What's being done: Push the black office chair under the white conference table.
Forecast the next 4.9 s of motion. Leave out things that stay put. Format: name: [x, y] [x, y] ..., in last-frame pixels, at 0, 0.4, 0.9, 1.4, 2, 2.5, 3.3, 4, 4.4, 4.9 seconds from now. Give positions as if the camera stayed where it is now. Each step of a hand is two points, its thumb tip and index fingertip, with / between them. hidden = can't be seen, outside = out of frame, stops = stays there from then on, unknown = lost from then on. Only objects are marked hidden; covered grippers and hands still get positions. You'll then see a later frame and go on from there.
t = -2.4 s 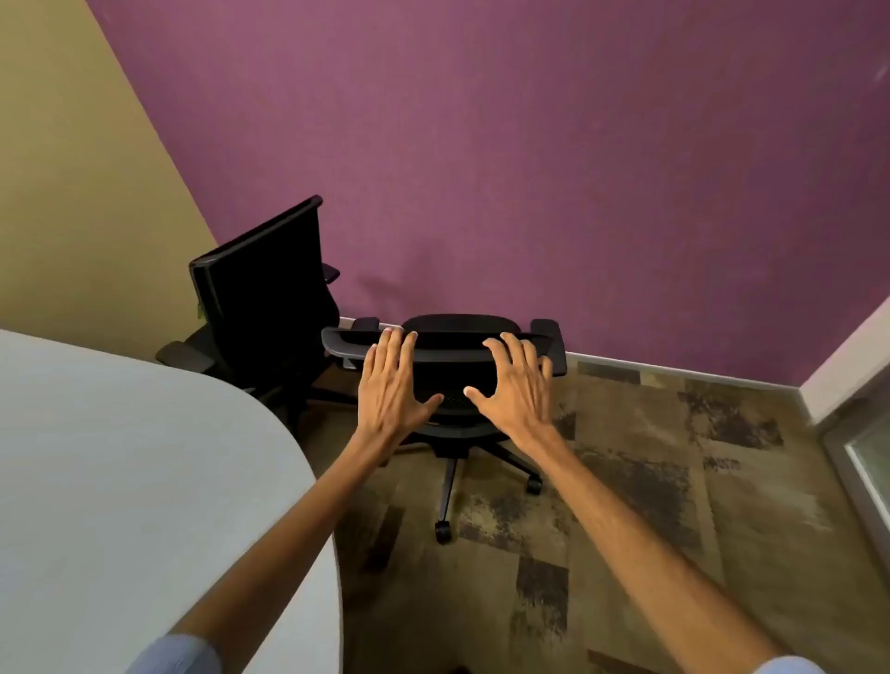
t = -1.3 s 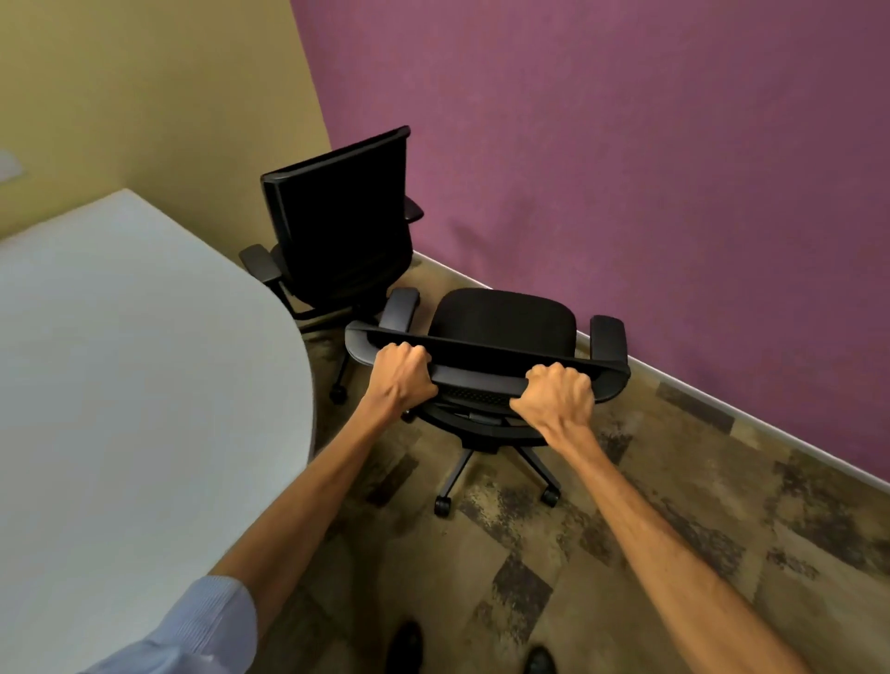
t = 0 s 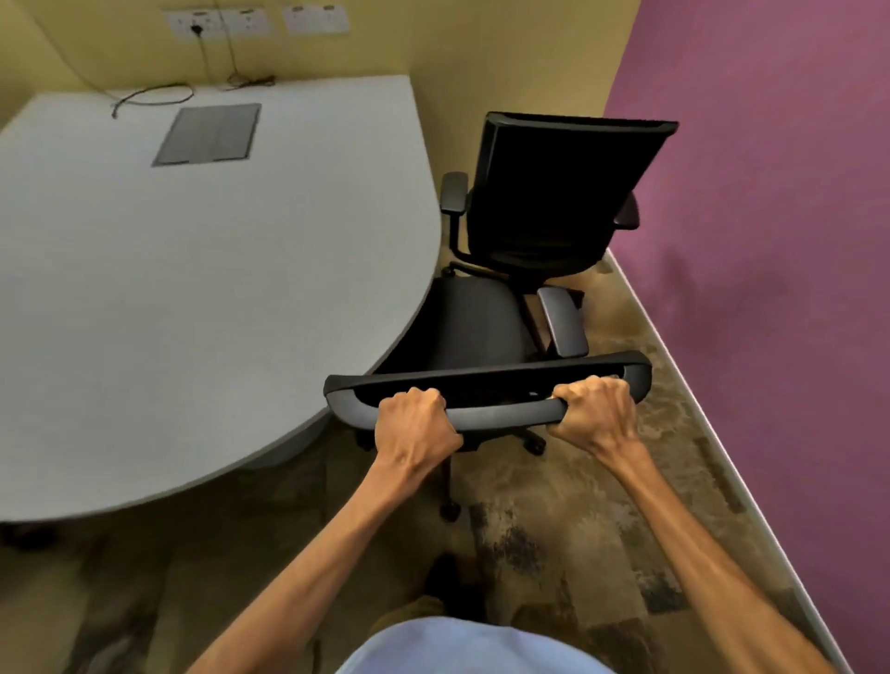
black office chair: [480, 389] [480, 374] [492, 363] [495, 361] [498, 348] [490, 344] [434, 337] [432, 342] [434, 332] [434, 332]
black office chair: [553, 208] [553, 208] [553, 208] [553, 208] [553, 208] [553, 208] [553, 208] [553, 208] [553, 208] [530, 221]
left hand: [443, 427]/[432, 422] [503, 415]/[485, 413] [569, 384]/[549, 380] [605, 355]/[579, 355] [640, 328]/[620, 341] [631, 318]/[613, 329] [499, 293]/[489, 299] [521, 277]/[489, 283] [571, 165]/[554, 156] [601, 137]/[583, 117]
right hand: [559, 438]/[562, 419] [598, 389]/[598, 376] [641, 335]/[642, 327] [648, 318]/[650, 298] [660, 282]/[662, 266] [645, 267]/[647, 255] [526, 235]/[525, 231] [536, 245]/[533, 233] [593, 146]/[595, 135] [621, 141]/[629, 126]

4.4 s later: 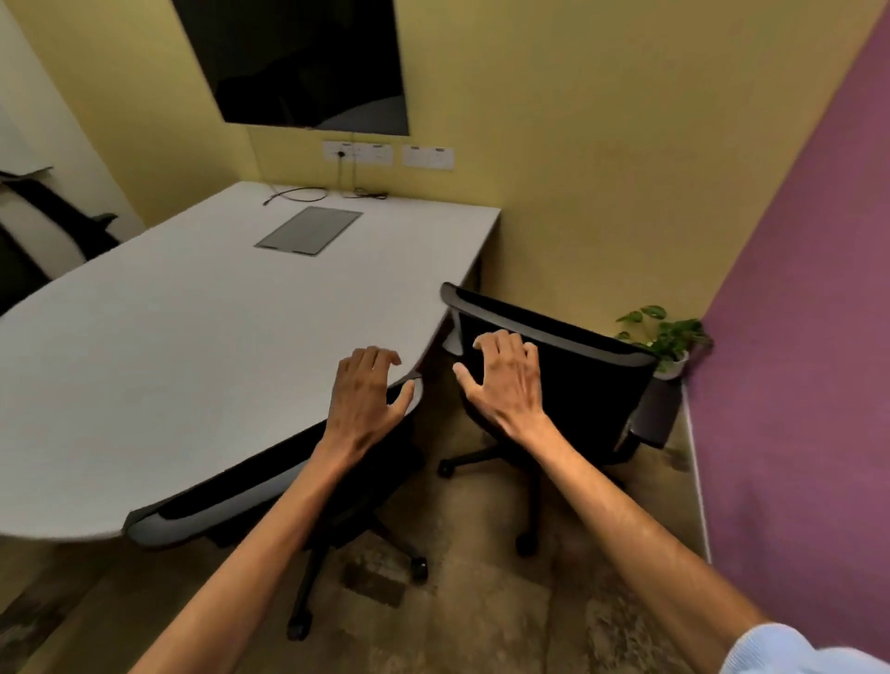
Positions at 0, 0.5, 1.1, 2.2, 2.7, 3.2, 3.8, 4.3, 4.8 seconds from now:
black office chair: [563, 396] [532, 385] [532, 381] [567, 380] [570, 357] [572, 322] [573, 281] [584, 249] [570, 230]
left hand: [408, 384]/[394, 368] [518, 349]/[508, 320] [525, 332]/[485, 321] [604, 346]/[551, 343] [618, 321]/[572, 328] [617, 277]/[581, 286] [598, 252]/[576, 266] [607, 221]/[596, 232] [584, 208]/[576, 218]
right hand: [459, 366]/[481, 352] [556, 359]/[578, 342] [568, 358]/[575, 358] [654, 351]/[653, 351] [659, 320]/[659, 321] [638, 273]/[633, 276] [612, 247]/[611, 246] [600, 223]/[599, 222] [574, 208]/[571, 211]

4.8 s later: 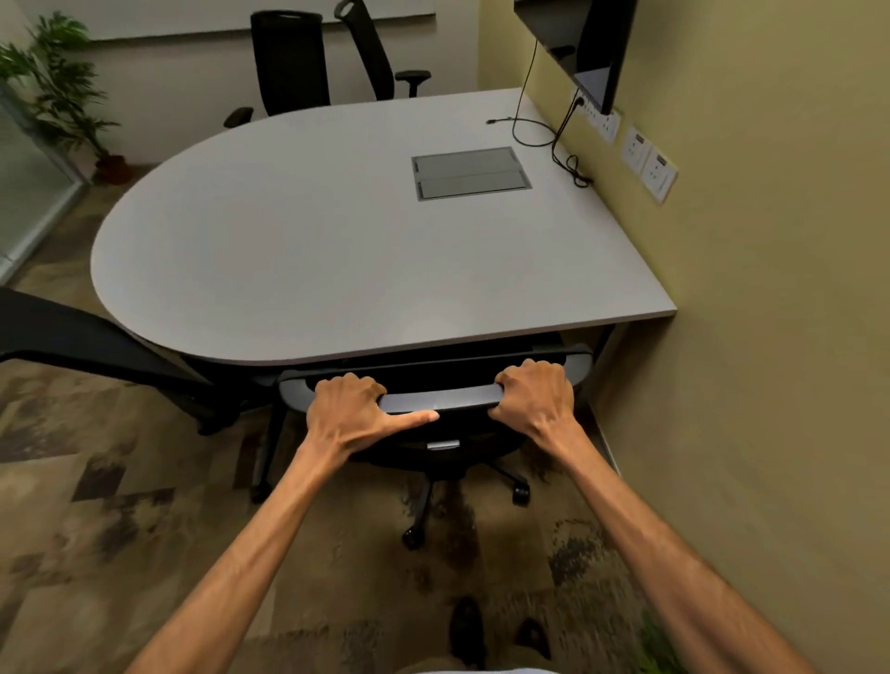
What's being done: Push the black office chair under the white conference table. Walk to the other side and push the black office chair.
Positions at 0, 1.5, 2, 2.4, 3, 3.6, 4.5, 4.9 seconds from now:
black office chair: [442, 424] [475, 331] [481, 335] [510, 335] hidden hidden hidden hidden
left hand: [433, 417]/[361, 412] [457, 321]/[399, 325] [466, 318]/[413, 330] [255, 320]/[182, 310] outside outside outside outside
right hand: [499, 403]/[508, 403] [505, 318]/[508, 311] [519, 325]/[524, 325] [343, 294]/[360, 252] outside outside outside outside

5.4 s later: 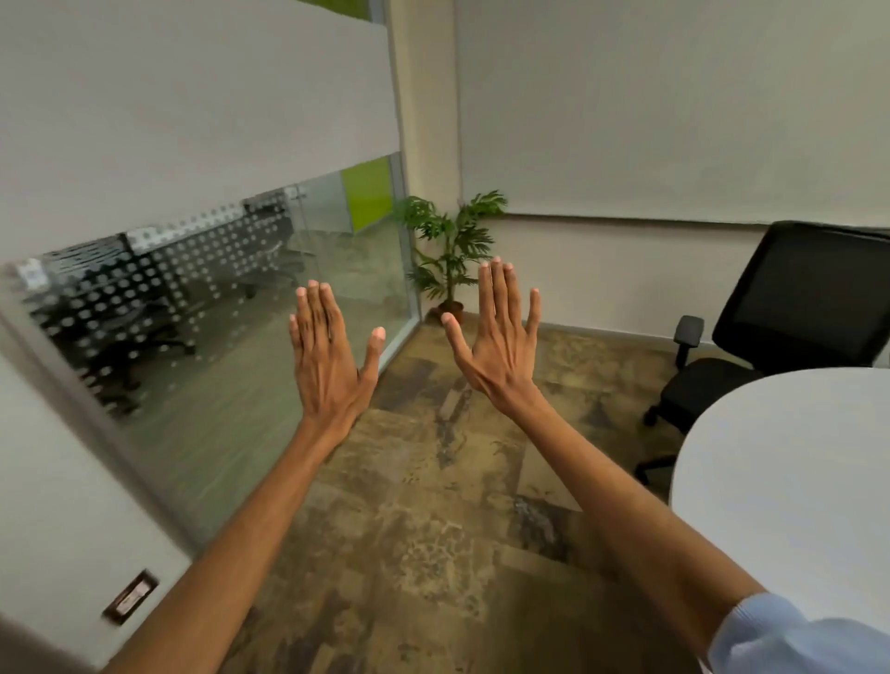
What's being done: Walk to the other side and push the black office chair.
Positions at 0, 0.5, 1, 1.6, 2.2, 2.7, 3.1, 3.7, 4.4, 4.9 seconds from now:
black office chair: [786, 320] [786, 320] [786, 320] [786, 320] [786, 320] [786, 320] [786, 320] [799, 322] [774, 330] [755, 344]
left hand: [376, 329]/[321, 289] [470, 239]/[444, 212] [529, 204]/[515, 180] [606, 178]/[600, 157] [678, 169]/[682, 149] [739, 179]/[759, 158] [816, 185]/[841, 169] [862, 232]/[867, 238] [830, 231]/[834, 231] [802, 240]/[806, 243]
right hand: [451, 315]/[491, 267] [519, 245]/[552, 216] [567, 206]/[599, 186] [639, 182]/[666, 168] [704, 178]/[731, 169] [763, 181]/[789, 175] [817, 188]/[843, 187] [831, 224]/[852, 225] [774, 229]/[782, 228] [747, 231]/[749, 240]

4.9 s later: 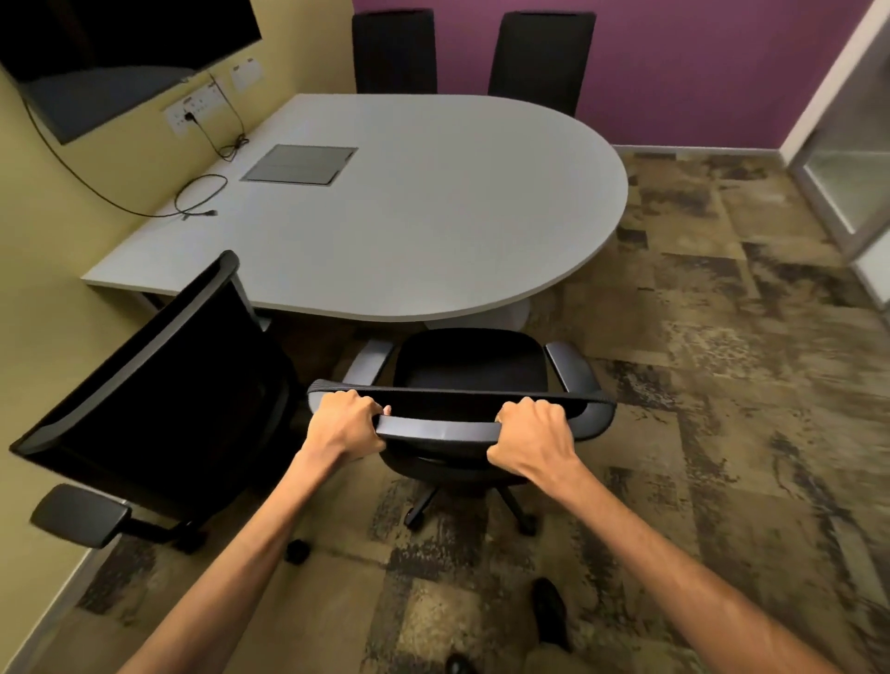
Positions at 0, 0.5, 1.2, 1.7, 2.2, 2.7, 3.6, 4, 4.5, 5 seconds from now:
black office chair: [459, 424] [474, 402] [475, 401] [470, 388] [472, 383] [476, 350] [465, 341] [466, 339] [458, 330] [479, 328]
left hand: [384, 420]/[371, 429] [426, 381]/[410, 395] [442, 373]/[435, 385] [431, 357]/[428, 362] [444, 369]/[441, 357] [435, 289]/[432, 304] [416, 275]/[416, 279] [420, 270]/[412, 286] [439, 274]/[405, 259] [232, 328]/[170, 320]
right hand: [502, 441]/[503, 424] [539, 391]/[540, 378] [567, 369]/[570, 366] [549, 351]/[556, 347] [552, 342]/[551, 338] [542, 287]/[545, 285] [513, 268]/[518, 267] [507, 271]/[505, 266] [466, 286]/[480, 257] [285, 307]/[288, 267]

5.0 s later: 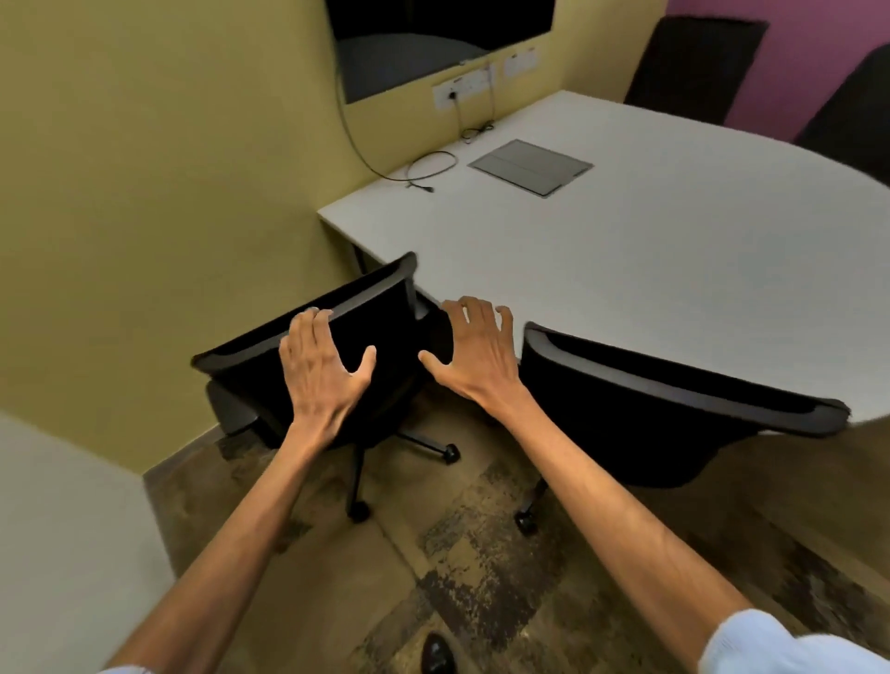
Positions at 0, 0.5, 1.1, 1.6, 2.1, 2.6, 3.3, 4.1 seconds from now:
black office chair: [341, 368] [331, 364] [342, 363] [342, 365] [350, 340] [351, 309] [365, 279] [375, 276]
left hand: [370, 349]/[326, 319] [314, 343]/[284, 325] [299, 343]/[289, 354] [291, 323]/[268, 345] [289, 278]/[266, 295] [297, 239]/[279, 251] [317, 211]/[299, 215] [324, 210]/[308, 212]
right hand: [424, 354]/[447, 311] [331, 338]/[334, 296] [354, 319]/[350, 308] [342, 332]/[338, 328] [322, 305]/[316, 304] [320, 267]/[312, 262] [325, 234]/[320, 232] [330, 229]/[333, 231]

